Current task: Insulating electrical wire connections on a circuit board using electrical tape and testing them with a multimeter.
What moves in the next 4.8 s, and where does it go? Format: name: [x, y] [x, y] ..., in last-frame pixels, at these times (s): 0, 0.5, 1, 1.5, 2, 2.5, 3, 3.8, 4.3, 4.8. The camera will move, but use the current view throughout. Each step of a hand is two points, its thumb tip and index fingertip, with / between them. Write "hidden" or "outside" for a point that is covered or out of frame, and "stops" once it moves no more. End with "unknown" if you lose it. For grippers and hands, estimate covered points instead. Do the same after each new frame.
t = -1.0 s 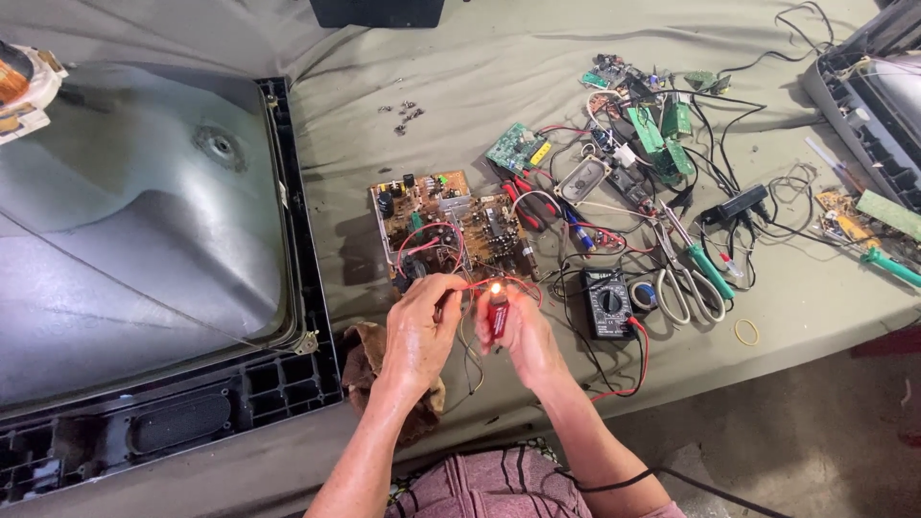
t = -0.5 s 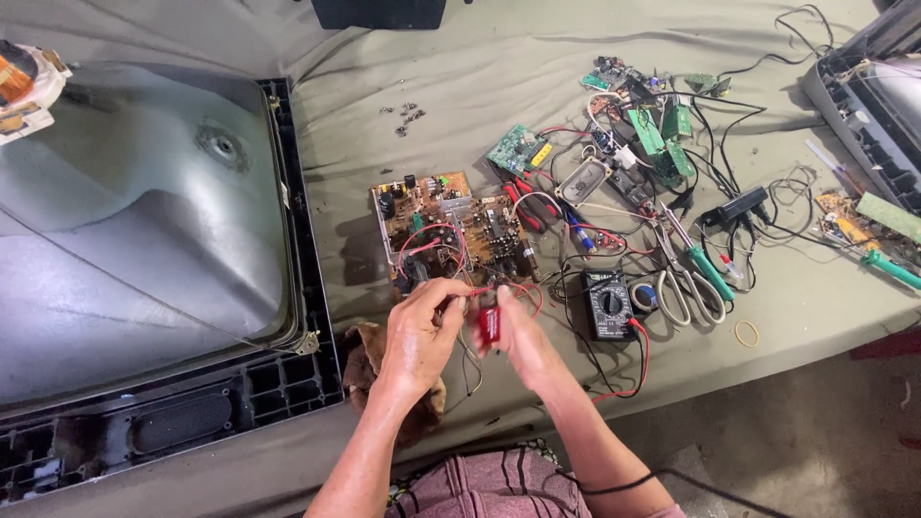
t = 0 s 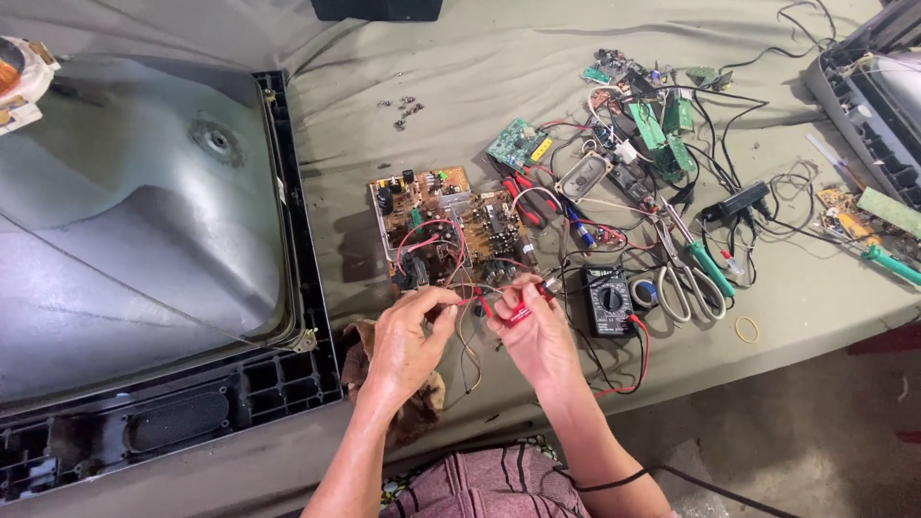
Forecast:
red lighter: [530, 301] [526, 305] [518, 313] [536, 345] [548, 313] [541, 309] [552, 313] [548, 305] stops
thin red wire with black-sleeved splice: [469, 301] [483, 316] [479, 320] [474, 350] [463, 381] [468, 397] [471, 399] [460, 388] stops
left hand: [454, 306]/[464, 302] [480, 322]/[484, 324] [475, 329]/[480, 329] [458, 356]/[458, 354] [443, 382]/[449, 376] [453, 394]/[455, 382] [463, 401]/[457, 385] [450, 391]/[447, 372] [452, 381]/[450, 369] [448, 380]/[447, 368]
right hand: [525, 287]/[514, 280] [507, 296]/[503, 296] [502, 305]/[502, 307] [527, 344]/[516, 345] [543, 320]/[549, 306] [540, 317]/[551, 296] [546, 342]/[548, 343] [604, 255]/[598, 263] [650, 211]/[650, 205] [602, 179]/[609, 179]

